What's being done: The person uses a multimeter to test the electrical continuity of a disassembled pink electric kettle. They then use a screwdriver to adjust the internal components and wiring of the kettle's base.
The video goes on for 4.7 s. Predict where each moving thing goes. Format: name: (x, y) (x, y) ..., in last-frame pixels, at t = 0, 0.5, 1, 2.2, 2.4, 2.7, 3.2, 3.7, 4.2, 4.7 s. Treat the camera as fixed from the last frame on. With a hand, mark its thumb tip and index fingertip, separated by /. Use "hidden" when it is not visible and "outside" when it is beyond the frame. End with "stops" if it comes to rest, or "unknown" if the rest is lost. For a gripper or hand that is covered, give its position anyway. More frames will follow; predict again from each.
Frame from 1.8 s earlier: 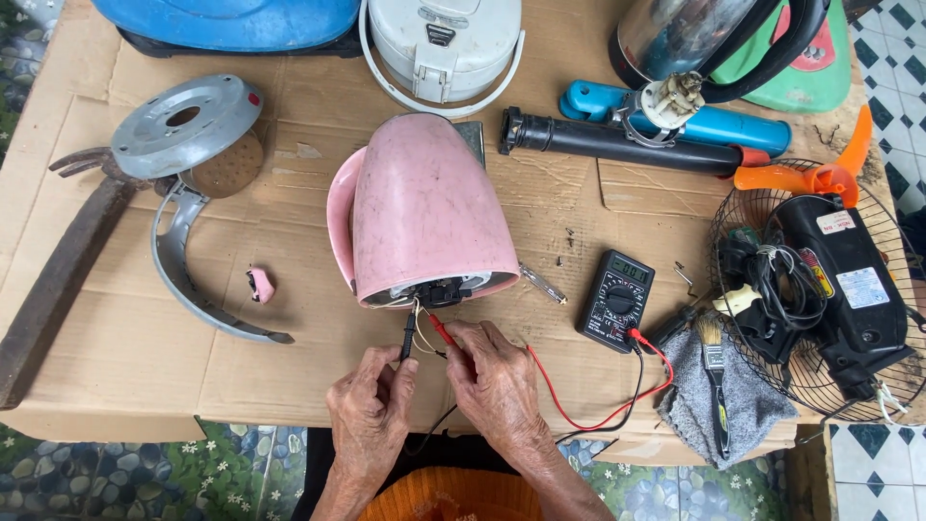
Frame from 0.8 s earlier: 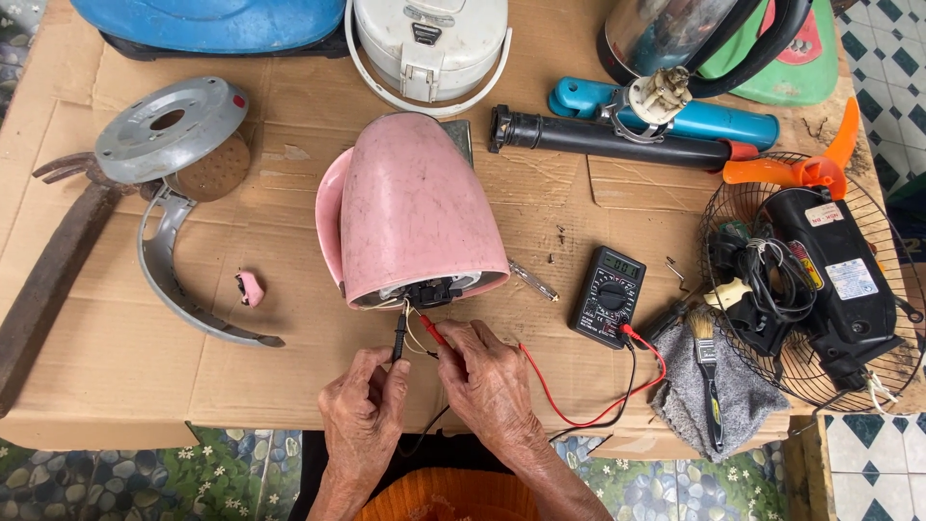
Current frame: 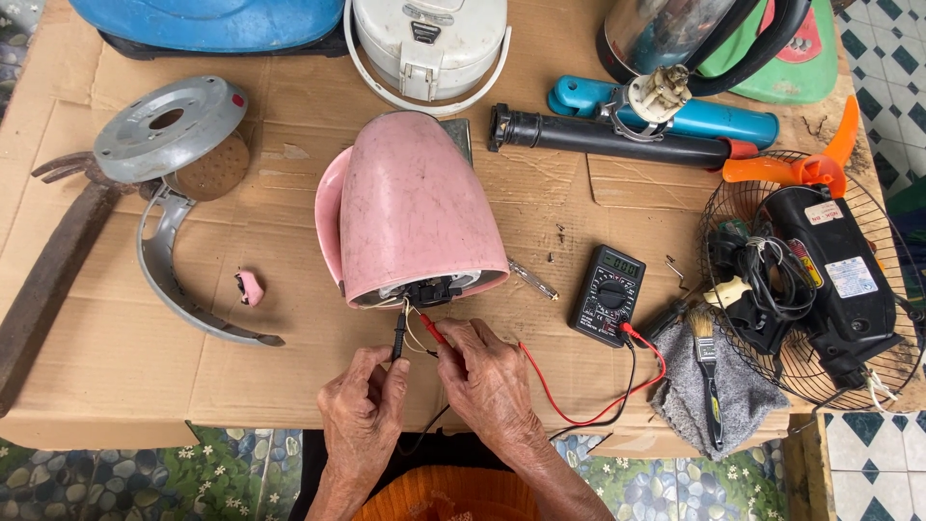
black multimeter probe: (399, 336) (399, 337) (400, 336) (396, 349) (391, 359) (396, 350) (398, 333) (401, 331) (390, 333) (351, 358)
red multimeter probe: (433, 331) (433, 331) (433, 330) (435, 336) (440, 335) (438, 334) (442, 332) (442, 330) (444, 329) (463, 334)
left hand: (403, 367)/(397, 358) (405, 367)/(397, 358) (405, 367)/(397, 358) (400, 382)/(391, 371) (396, 387)/(388, 379) (400, 380)/(395, 374) (401, 361)/(397, 354) (405, 355)/(401, 348) (393, 361)/(388, 351) (357, 388)/(349, 375)
right hand: (449, 351)/(440, 327) (449, 350)/(441, 328) (448, 350)/(442, 328) (448, 357)/(441, 333) (451, 355)/(447, 334) (454, 356)/(447, 333) (454, 351)/(449, 331) (453, 350)/(449, 330) (455, 350)/(451, 331) (472, 358)/(466, 334)

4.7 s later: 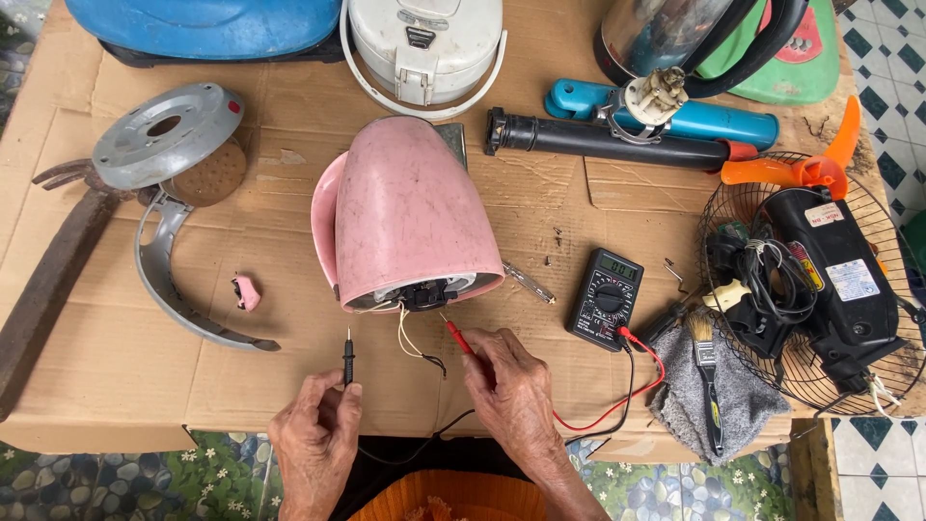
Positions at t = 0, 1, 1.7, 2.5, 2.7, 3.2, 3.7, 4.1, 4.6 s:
black multimeter probe: (349, 363) (399, 387) (401, 364) (656, 221) (637, 212) (639, 244) stops
red multimeter probe: (460, 339) (452, 379) (443, 378) (664, 221) (645, 214) (644, 245) stops
clear-handled tester screwdriver: (525, 279) (525, 279) (525, 279) (525, 279) (525, 279) (525, 279) (540, 284) (553, 289) (551, 291)
left hand: (356, 392)/(348, 379) (416, 419)/(402, 401) (431, 391)/(425, 376) (355, 335)/(328, 296) (362, 315)/(324, 273) (411, 292)/(377, 204) (472, 260)/(455, 191) (470, 185)/(435, 139) (454, 160)/(422, 143)
right hand: (470, 363)/(464, 338) (446, 400)/(448, 362) (424, 397)/(440, 363) (663, 247)/(666, 231) (647, 236)/(657, 224) (555, 283)/(563, 262) (519, 276)/(523, 266) (577, 319)/(584, 303) (548, 317)/(566, 289)

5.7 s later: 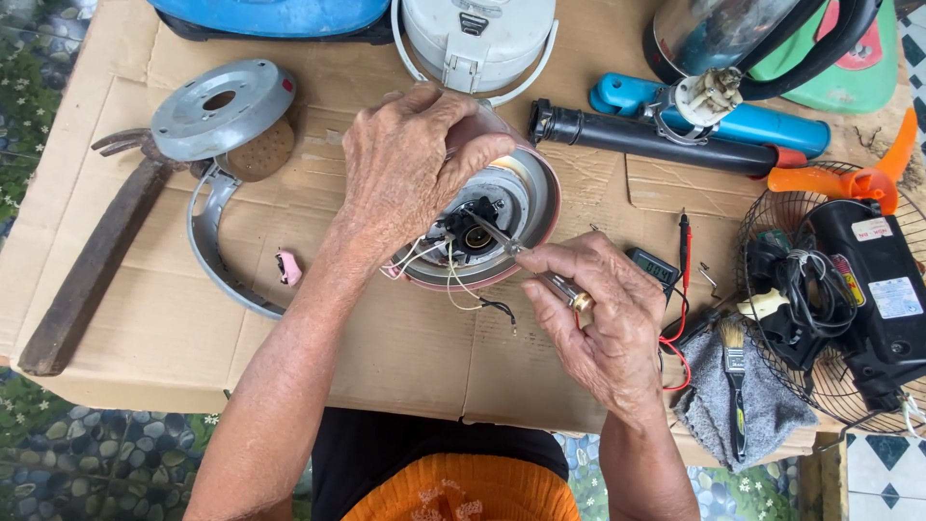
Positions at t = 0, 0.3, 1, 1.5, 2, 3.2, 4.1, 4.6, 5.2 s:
pink electric kettle: (462, 197) (469, 193) (460, 181) (439, 177) (436, 183) (436, 200) stops
clear-handled tester screwdriver: (535, 265) (547, 246) (520, 219) (481, 208) (460, 226) (518, 315) (512, 312) stops
left hand: (513, 144)/(475, 123) (517, 135)/(473, 117) (506, 125)/(464, 109) (503, 134)/(462, 106) (504, 138)/(463, 105) (499, 136)/(451, 120) (497, 129)/(449, 118) stops
right hand: (522, 290)/(526, 259) (513, 263)/(539, 232) (504, 270)/(519, 241) (512, 249)/(542, 234) (493, 268)/(518, 239) (547, 330)/(573, 309) (537, 318)/(567, 305) (544, 319)/(571, 310) (536, 310)/(566, 310)

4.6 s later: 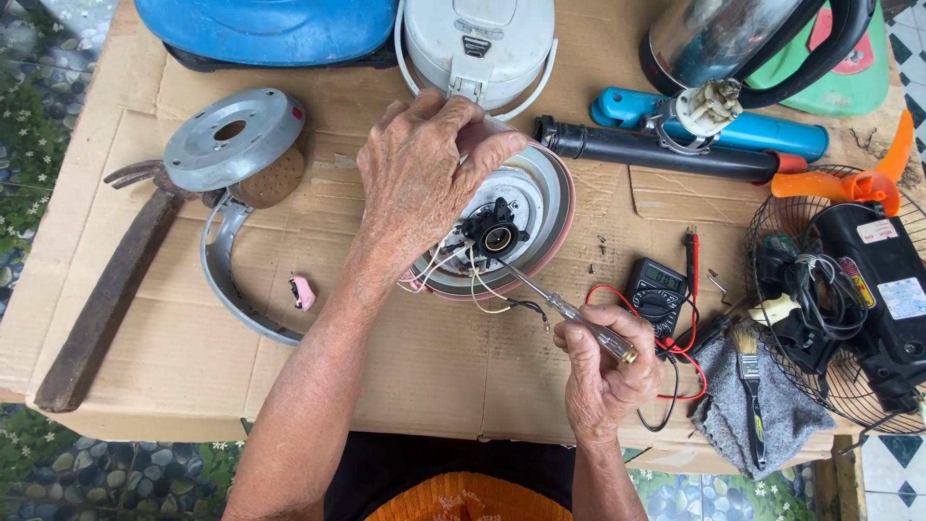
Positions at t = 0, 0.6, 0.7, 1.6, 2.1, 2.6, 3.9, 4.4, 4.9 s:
clear-handled tester screwdriver: (574, 314) (569, 310) (566, 311) (544, 333) (563, 341) (553, 334) (576, 321) stops
right hand: (570, 324)/(596, 314) (562, 315)/(592, 315) (560, 319)/(589, 315) (536, 349)/(561, 335) (558, 351)/(590, 344) (552, 349)/(583, 340) (580, 339)/(608, 331) (576, 337)/(604, 328) (573, 337)/(601, 329)

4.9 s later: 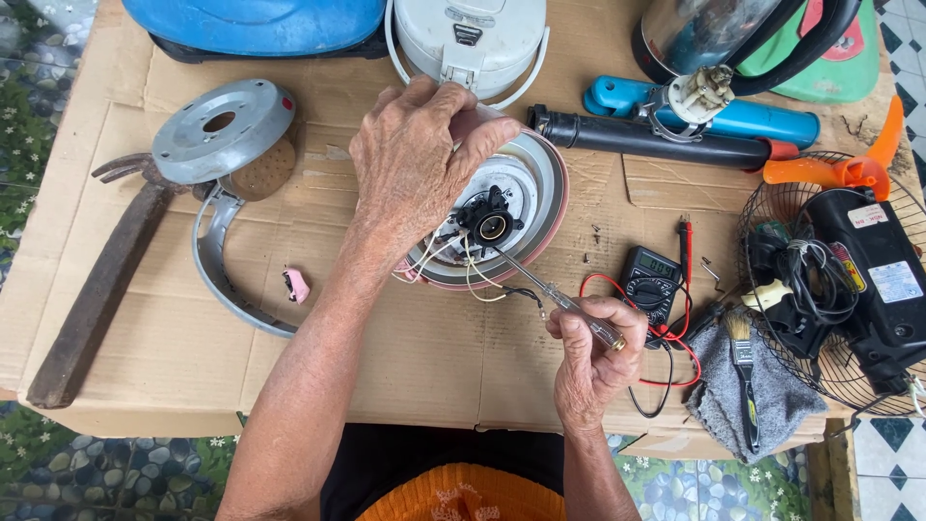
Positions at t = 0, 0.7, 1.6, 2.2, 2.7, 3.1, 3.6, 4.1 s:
left hand: (518, 129)/(470, 120) (518, 132)/(470, 122) (522, 148)/(478, 120) (521, 152)/(477, 116) (523, 153)/(478, 118) (527, 155)/(480, 124) stops
right hand: (568, 318)/(596, 309) (572, 318)/(603, 307) (575, 309)/(606, 301) (567, 313)/(601, 304) (546, 323)/(572, 309) (565, 322)/(604, 309) (557, 313)/(596, 299) (556, 311)/(575, 299)

